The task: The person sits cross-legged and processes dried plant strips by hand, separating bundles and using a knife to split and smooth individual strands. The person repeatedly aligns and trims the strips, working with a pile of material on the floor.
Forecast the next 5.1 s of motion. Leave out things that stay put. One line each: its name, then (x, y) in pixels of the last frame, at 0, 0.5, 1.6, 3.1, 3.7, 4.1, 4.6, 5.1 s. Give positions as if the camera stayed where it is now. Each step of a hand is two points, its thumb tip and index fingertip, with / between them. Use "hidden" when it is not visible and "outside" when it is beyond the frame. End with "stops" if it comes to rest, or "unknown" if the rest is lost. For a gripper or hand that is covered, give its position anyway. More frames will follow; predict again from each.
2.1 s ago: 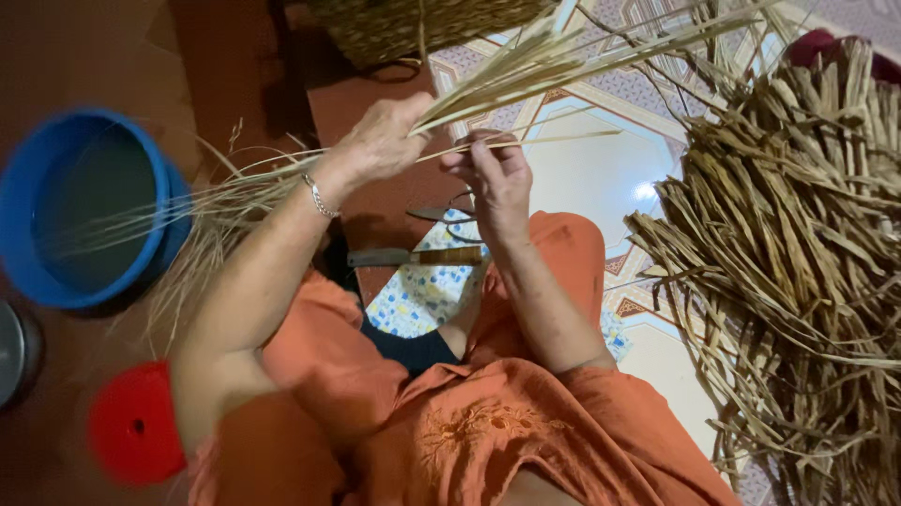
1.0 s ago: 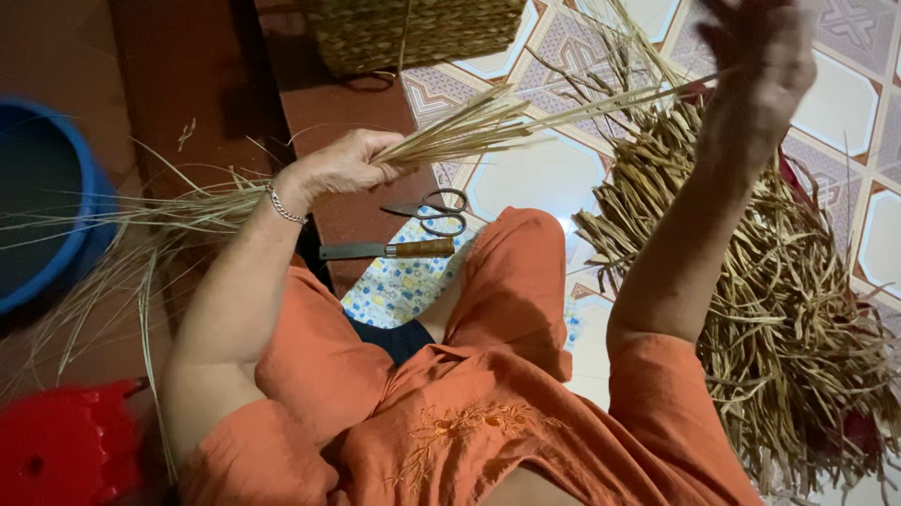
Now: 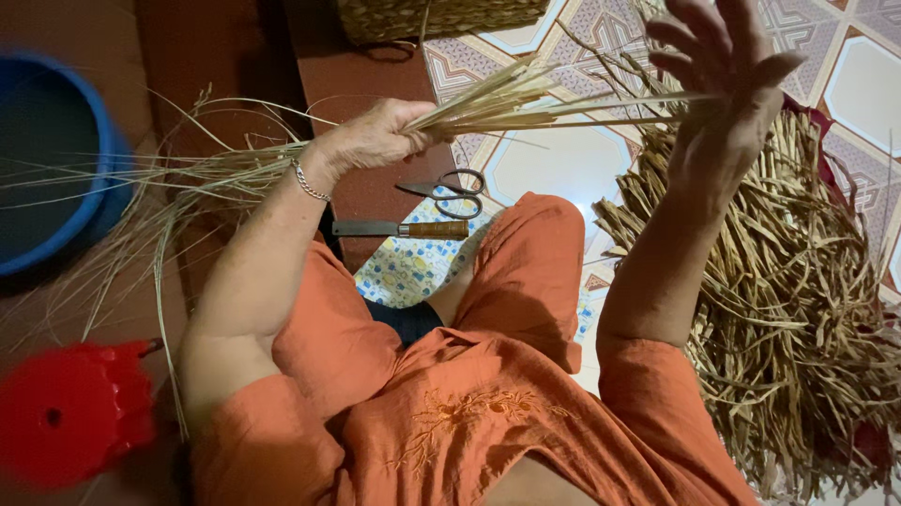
bundle of pale thin strips: (411, 129) (421, 127) (426, 136) (428, 137) (432, 131) (427, 131) (435, 157) (446, 159)
left hand: (419, 143)/(451, 135) (437, 139)/(464, 133) (455, 148)/(475, 137) (450, 152)/(461, 150) (454, 139)/(466, 139) (451, 129)/(453, 133) (445, 165)/(468, 153) (445, 171)/(475, 157)
right hand: (787, 82)/outside (707, 89)/(639, 13) (628, 103)/(625, 107) (609, 121)/(609, 118) (620, 121)/(617, 123) (617, 121)/(614, 125) (608, 123)/(606, 118) (602, 142)/(573, 70)

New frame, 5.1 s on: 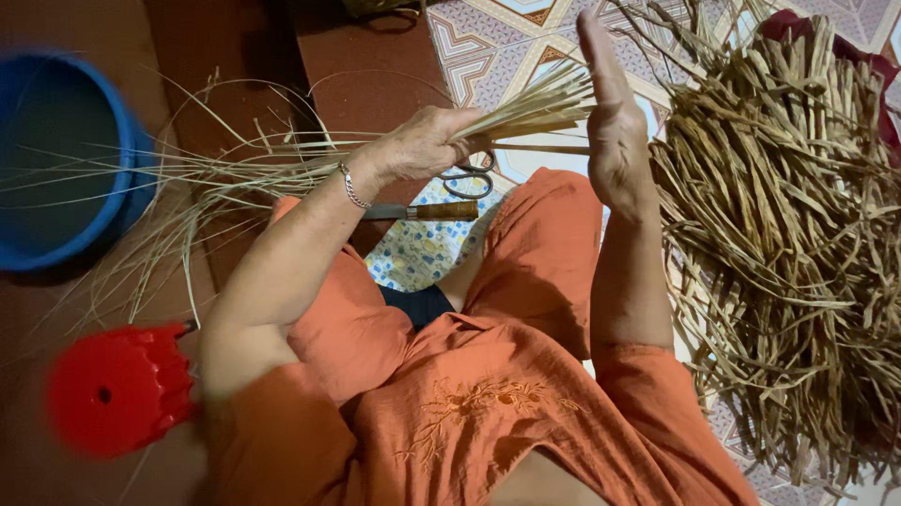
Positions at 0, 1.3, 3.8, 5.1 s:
bundle of pale thin strips: (458, 135) (383, 172) (285, 111) (292, 134)
wooden-handled knife: (411, 211) (411, 211) (411, 211) (393, 178)
left hand: (457, 149)/(489, 132) (479, 134)/(505, 67) (193, 179)/(186, 174) (252, 186)/(250, 183)
right hand: (630, 119)/(599, 31) (513, 107)/(490, 73) (697, 56)/(701, 57) (421, 208)/(418, 192)

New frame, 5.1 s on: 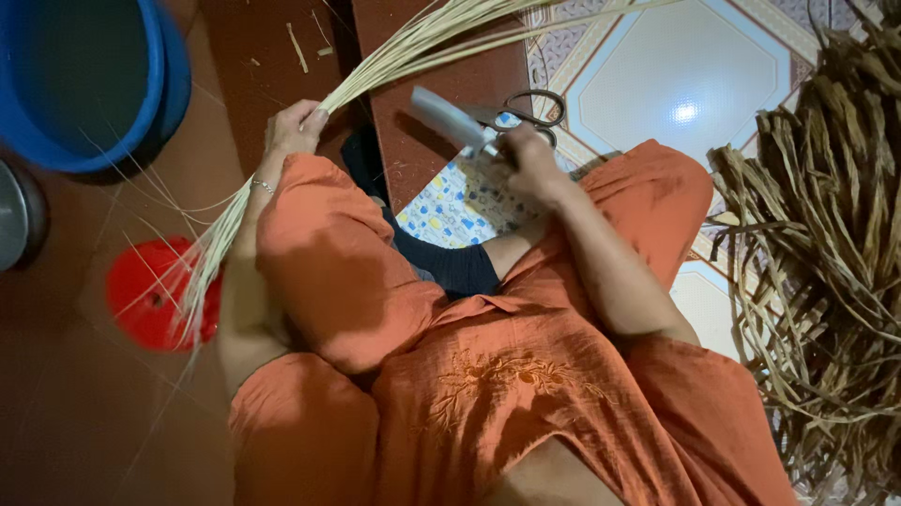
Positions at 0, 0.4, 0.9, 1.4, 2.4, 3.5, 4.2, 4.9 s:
bundle of pale thin strips: (380, 67) (415, 70) (500, 61) stops
wooden-handled knife: (489, 141) (638, 81) (665, 80) (658, 69) (488, 83) (644, 42) (735, 44) (813, 79)
single pale strip: hidden hidden hidden hidden (462, 56) (503, 31) (495, 27) outside
left hand: (324, 113)/(322, 108) (345, 128)/(340, 112) (393, 94)/(389, 61) (484, 43)/(485, 42) (447, 56)/(440, 54) (361, 75)/(363, 64) (280, 80)/(281, 69) (228, 50)/(227, 46)
right hand: (498, 165)/(497, 146) (644, 65)/(631, 58) (676, 59)/(671, 68) (669, 55)/(653, 71) (499, 67)/(502, 31) (635, 28)/outside (721, 22)/outside (846, 16)/outside

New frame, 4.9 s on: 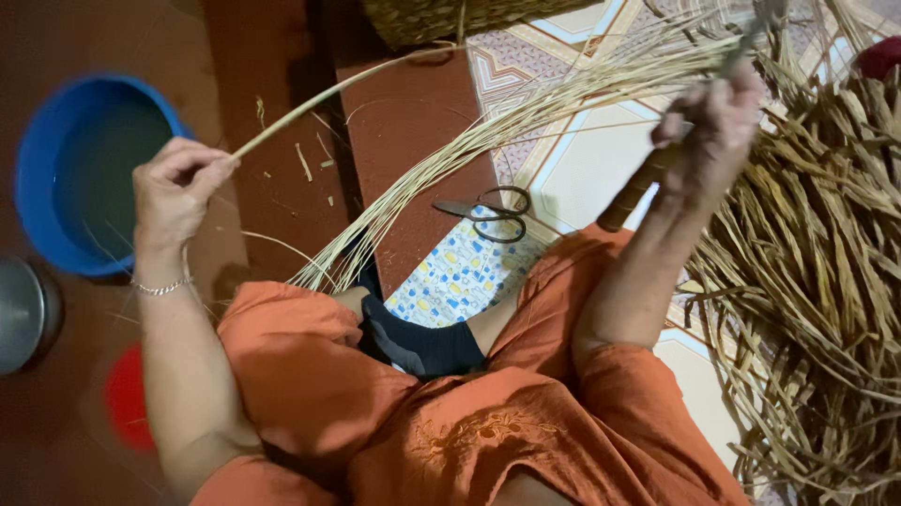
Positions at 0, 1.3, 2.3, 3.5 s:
wooden-handled knife: (686, 126) (435, 189) (511, 137) (462, 167)
single pale strip: (331, 91) (307, 196) (327, 184) (330, 186)
left hand: (236, 162)/(235, 159) (401, 175)/(412, 177) (358, 189)/(372, 181) (379, 183)/(386, 173)
right hand: (716, 76)/(728, 54) (434, 184)/(431, 160) (516, 130)/(521, 112) (463, 162)/(469, 137)

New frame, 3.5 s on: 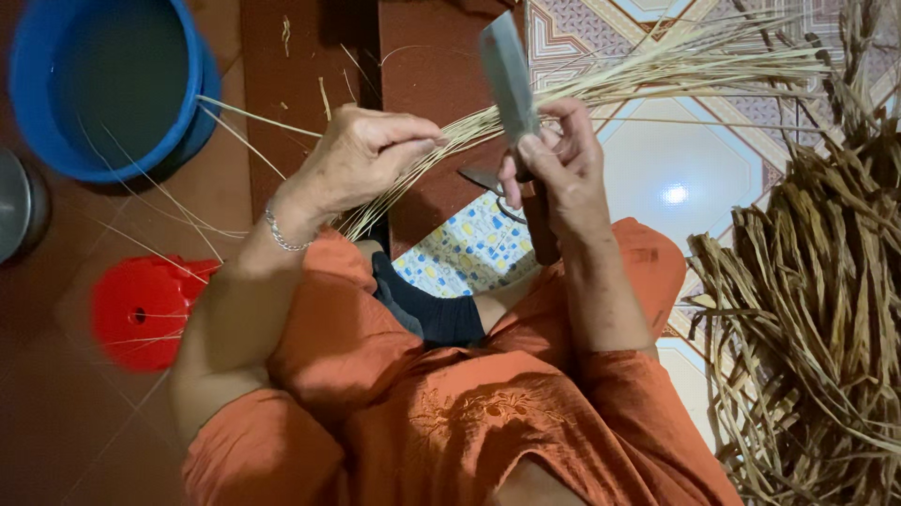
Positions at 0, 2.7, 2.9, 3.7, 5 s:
wooden-handled knife: (522, 143) (795, 167) (792, 166) (619, 122) (607, 124)
single pale strip: (445, 136) hidden (407, 62) stops
single pale strip: hidden hidden hidden (539, 55) (486, 96)
right hand: (525, 137)/(537, 112) (889, 146)/outside (879, 141)/(895, 101) (623, 117)/(604, 77) (614, 105)/(625, 82)

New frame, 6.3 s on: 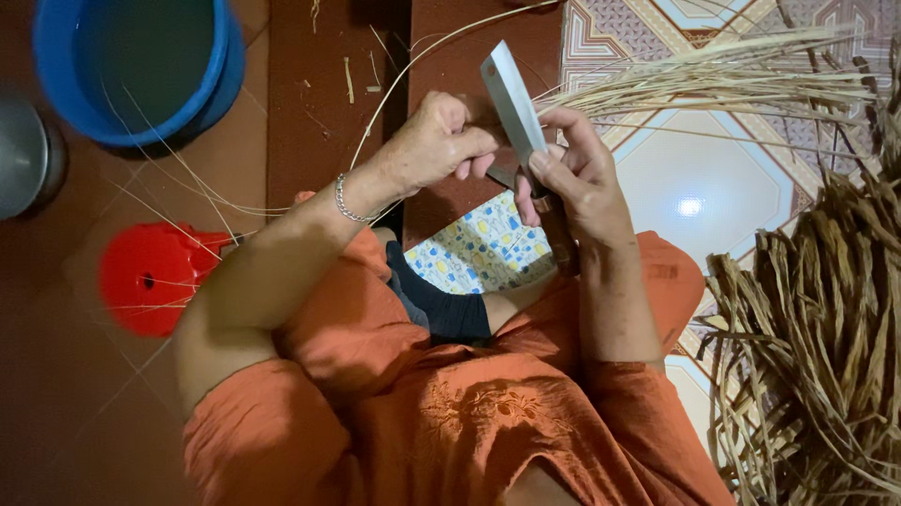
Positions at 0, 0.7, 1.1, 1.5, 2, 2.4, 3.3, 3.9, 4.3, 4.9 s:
wooden-handled knife: (532, 157) (625, 131) (680, 144) (748, 158) (816, 194) (822, 221) (812, 207) (804, 195) (575, 164) (522, 165)
single pale strip: (510, 145) (525, 125) (568, 111) (596, 109) (562, 49) (473, 24) (481, 56) (486, 78) stops
single pale strip: hidden hidden hidden hidden hidden hidden hidden hidden (526, 109) (496, 145)
left hand: (496, 141)/(492, 154) (448, 138)/(453, 147) (408, 121)/(415, 127) (375, 104)/(380, 107) (360, 77)/(365, 77) (442, 29)/(443, 30) unknown
right hand: (534, 154)/(535, 115) (633, 127)/(644, 105) (694, 124)/(706, 103) (781, 133)/(797, 114) (887, 167)/(900, 143) outside unknown

